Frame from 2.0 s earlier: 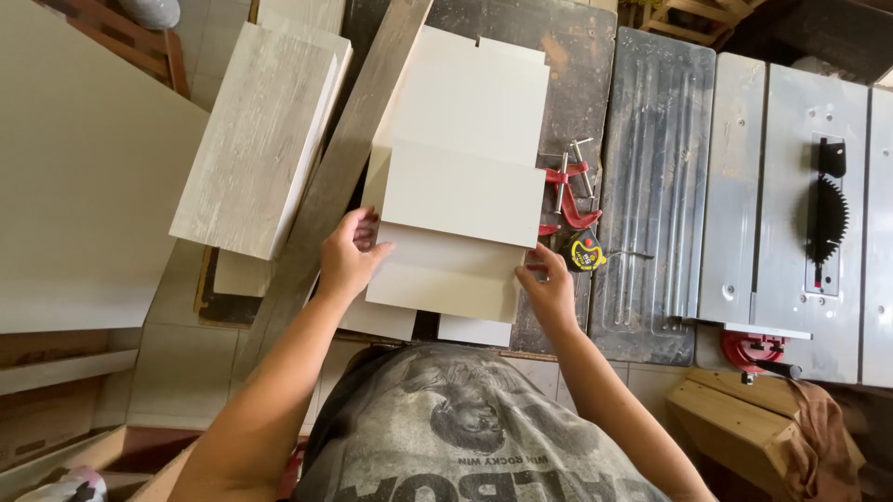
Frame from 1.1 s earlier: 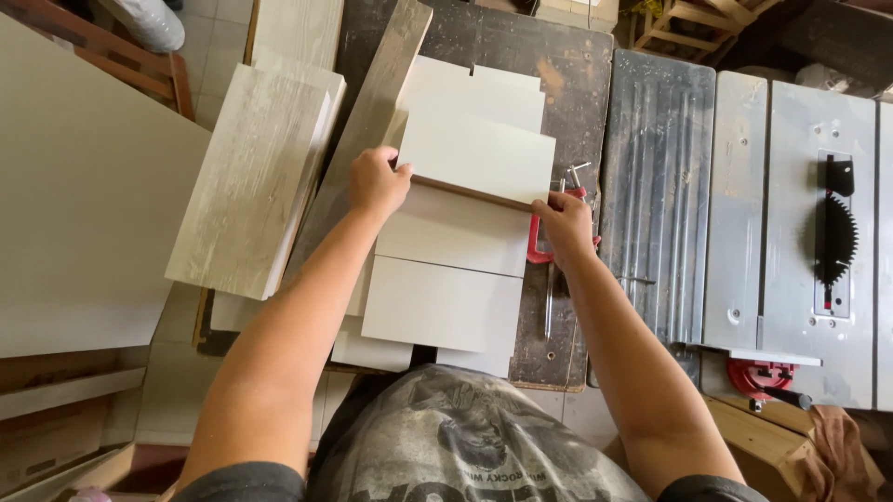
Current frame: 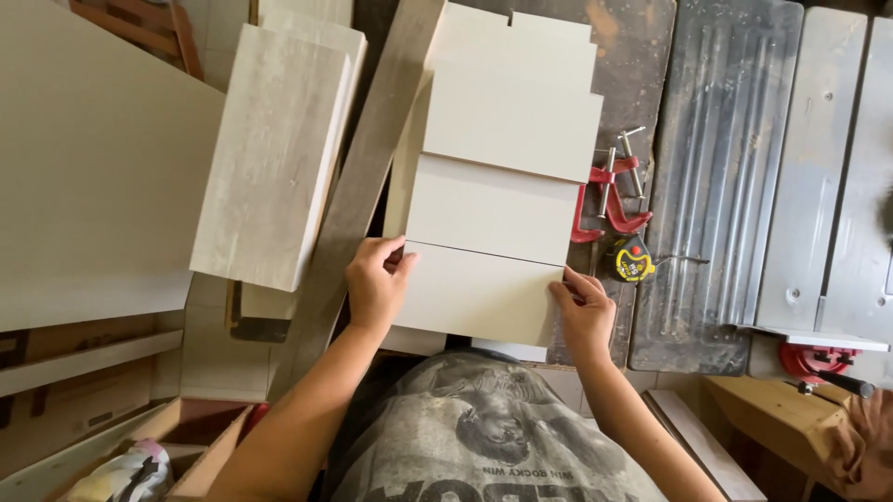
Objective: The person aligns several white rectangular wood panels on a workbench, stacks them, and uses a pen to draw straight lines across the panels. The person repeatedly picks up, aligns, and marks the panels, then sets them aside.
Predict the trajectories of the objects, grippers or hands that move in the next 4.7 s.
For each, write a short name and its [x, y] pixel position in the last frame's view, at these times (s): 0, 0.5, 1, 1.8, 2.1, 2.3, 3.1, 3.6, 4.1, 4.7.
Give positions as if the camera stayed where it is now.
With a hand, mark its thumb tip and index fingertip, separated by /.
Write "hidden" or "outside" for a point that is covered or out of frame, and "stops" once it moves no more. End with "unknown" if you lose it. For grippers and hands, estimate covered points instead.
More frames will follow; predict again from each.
left hand: [413, 255]/[402, 240] [416, 253]/[402, 238] [418, 253]/[403, 240] [415, 253]/[403, 242] [417, 249]/[403, 235] [421, 200]/[407, 181] [410, 268]/[399, 247] [412, 263]/[401, 240] [413, 264]/[403, 236] [415, 254]/[407, 240]
right hand: [555, 285]/[566, 268] [558, 282]/[570, 265] [559, 284]/[570, 267] [555, 285]/[566, 268] [564, 276]/[575, 262] [608, 223]/[613, 215] [560, 288]/[567, 271] [558, 287]/[568, 267] [561, 286]/[570, 265] [563, 290]/[575, 275]

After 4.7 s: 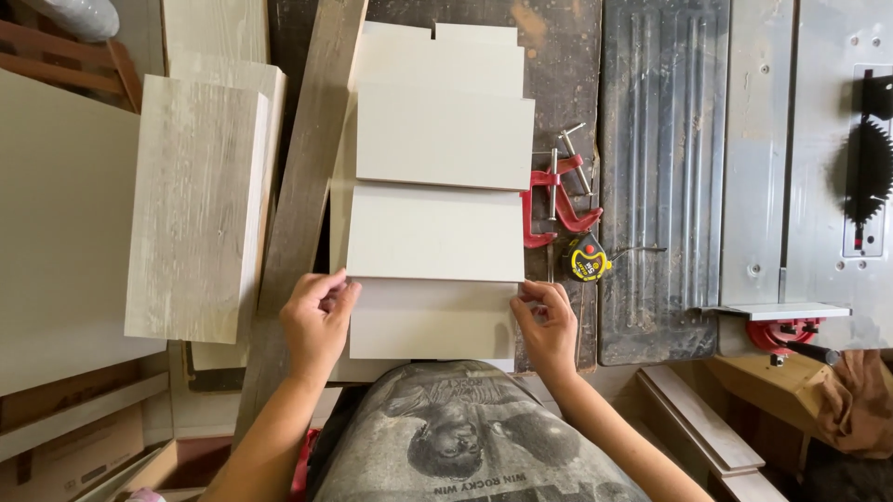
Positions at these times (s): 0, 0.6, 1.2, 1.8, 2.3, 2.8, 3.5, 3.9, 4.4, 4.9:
white rectangular wood panel: [435, 233] [430, 319] [434, 323] [435, 284] [436, 284] [425, 295] [413, 375] [419, 375] [412, 386] [413, 341]
white rectangular wood panel: [431, 321] hidden hidden hidden hidden [471, 263] [437, 331] [439, 330] [437, 332] [428, 237]
left hand: [357, 285]/[346, 273] [368, 327]/[346, 323] [367, 326]/[345, 319] [366, 285]/[343, 273] [367, 289]/[344, 277] [414, 307]/[398, 295] [386, 325]/[360, 286] [379, 322]/[368, 285] [380, 321]/[368, 287] [404, 324]/[379, 289]
right hand: [514, 301]/[524, 284] [506, 326]/[516, 311] [508, 334]/[518, 313] [509, 298]/[523, 276] [507, 302]/[523, 276] [469, 328]/[476, 308] [437, 357]/[452, 321] [436, 356]/[461, 322] [431, 356]/[460, 322] [462, 306]/[483, 249]

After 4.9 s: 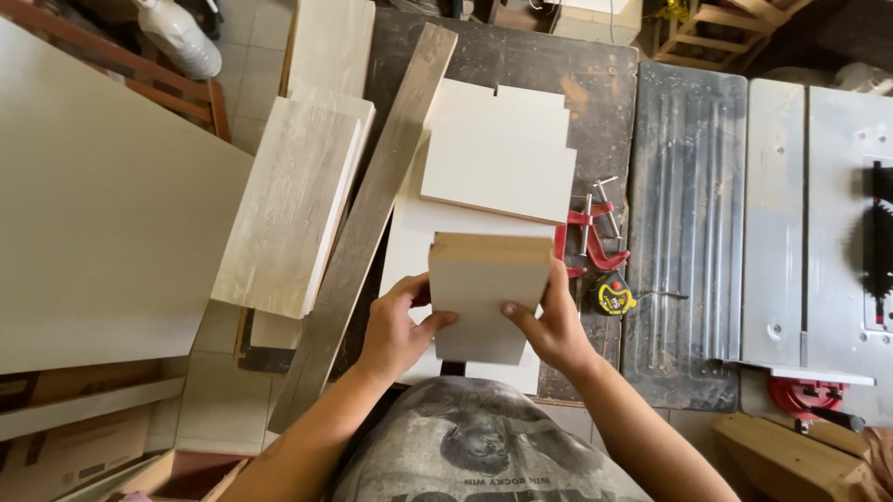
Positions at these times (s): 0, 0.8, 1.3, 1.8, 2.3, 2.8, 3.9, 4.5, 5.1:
white rectangular wood panel: [498, 174] [498, 174] [498, 174] [500, 172] [493, 223] [494, 238] [482, 314] [478, 322] [486, 321]
white rectangular wood panel: [484, 304] [484, 280] [502, 291] [492, 292] [492, 292] [492, 292] [500, 269] [496, 293] [483, 298]
white rectangular wood panel: [491, 240] hidden hidden hidden hidden hidden [492, 267] [484, 290] [491, 291]
left hand: [458, 314]/[440, 282] [464, 296]/[437, 297] [417, 314]/[394, 297] [428, 208]/[405, 183] [421, 239]/[411, 239] [418, 243]/[412, 238] [422, 302]/[405, 276] [420, 304]/[399, 266] [416, 304]/[393, 266]
right hand: [511, 304]/[534, 257] [536, 330]/[540, 305] [554, 329]/[557, 305] [574, 219]/[581, 204] [558, 261]/[565, 249] [560, 276]/[566, 258] [547, 339]/[556, 318] [546, 334]/[563, 304] [545, 337]/[556, 307]

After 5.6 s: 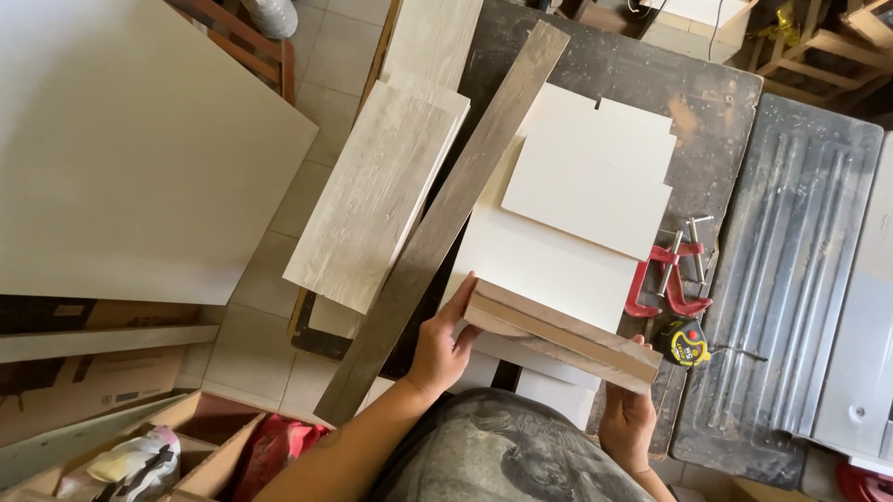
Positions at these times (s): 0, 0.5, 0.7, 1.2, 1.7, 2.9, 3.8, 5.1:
white rectangular wood panel: [557, 351] [547, 352] [544, 352] [542, 353] [516, 349] [554, 355] [566, 315] [648, 306]
white rectangular wood panel: [562, 336] [563, 334] [568, 336] [573, 339] [543, 337] [564, 341] [572, 300] [652, 293]
white rectangular wood panel: [568, 321] [559, 321] [556, 321] [554, 321] [529, 317] [564, 325] [577, 285] [657, 278]
white rectangular wood panel: [586, 197] [586, 197] [586, 197] [586, 197] [586, 197] [586, 197] [586, 197] [729, 183]
left hand: [483, 322]/[470, 278] [480, 327]/[474, 281] [490, 321]/[486, 279] [492, 328]/[488, 285] [462, 330]/[457, 318] [484, 318]/[481, 275] [494, 289]/[478, 243] [586, 185]/[557, 124]
right hand: [612, 378]/[635, 347] [611, 373]/[624, 348] [617, 373]/[634, 345] [627, 379]/[648, 350] [609, 386]/[644, 349] [617, 376]/[627, 350] [616, 336]/[623, 331] [843, 256]/[852, 290]

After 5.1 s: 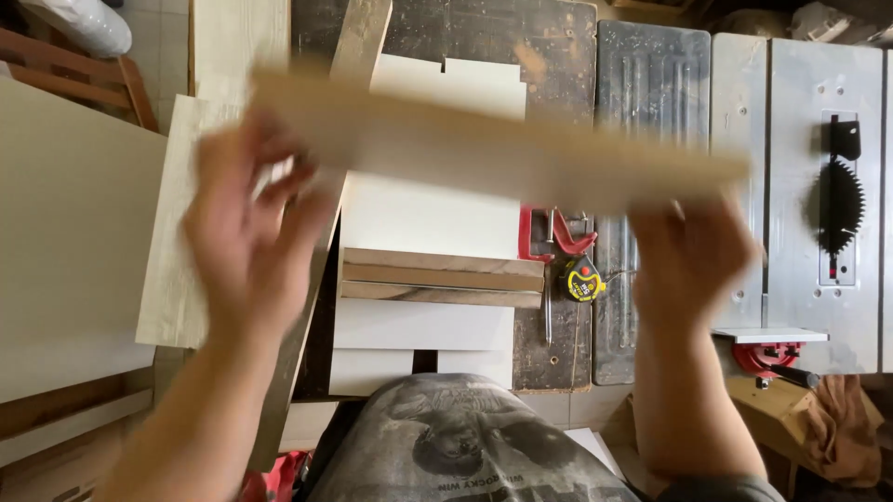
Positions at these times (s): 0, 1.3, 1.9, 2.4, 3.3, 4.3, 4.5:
white rectangular wood panel: [491, 146] [444, 312] [450, 315] [455, 311] [452, 311] [424, 322] [418, 321]
left hand: [325, 190]/[288, 127] [371, 319]/[338, 264] [370, 308]/[329, 261] [373, 307]/[336, 259] [371, 307]/[336, 259] [358, 314]/[353, 302] [349, 318]/[342, 312]
right hand: [640, 182]/[656, 212] [489, 322]/[531, 260] [497, 314]/[508, 283] [491, 315]/[497, 288] [486, 313]/[485, 298] [517, 306]/[537, 266] [519, 306]/[549, 270]

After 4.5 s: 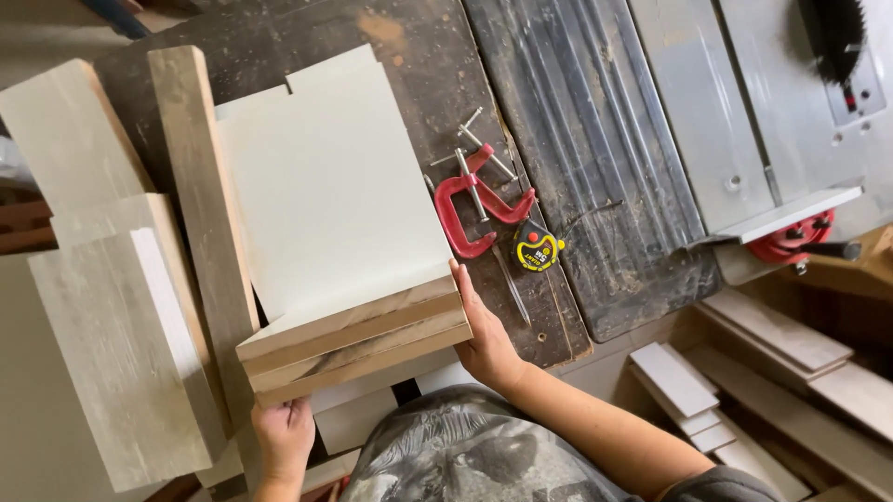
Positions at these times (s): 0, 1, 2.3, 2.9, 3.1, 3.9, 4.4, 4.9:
white rectangular wood panel: [359, 350] [360, 352] [389, 340] [395, 329] [391, 336] [375, 339] stops
white rectangular wood panel: [353, 332] [354, 335] [384, 322] [389, 313] [385, 318] [369, 322] stops
white rectangular wood panel: [347, 312] [347, 316] [378, 304] [384, 296] [380, 301] [363, 306] stops
white rectangular wood panel: [364, 368] [365, 370] [393, 357] [400, 348] [395, 354] [381, 357] stops
left hand: [305, 384]/[296, 380] [310, 387]/[305, 375] [310, 381]/[289, 356] [300, 389]/[227, 351] [300, 389]/[231, 351] [311, 383]/[226, 372] [322, 394]/[240, 375] [323, 393]/[241, 376]
right hand: [452, 321]/[465, 272] [460, 322]/[459, 273] [468, 326]/[459, 323] [473, 325]/[472, 319] [460, 329]/[457, 316] [430, 339]/[424, 302] [439, 330]/[434, 301] [431, 332]/[429, 294]

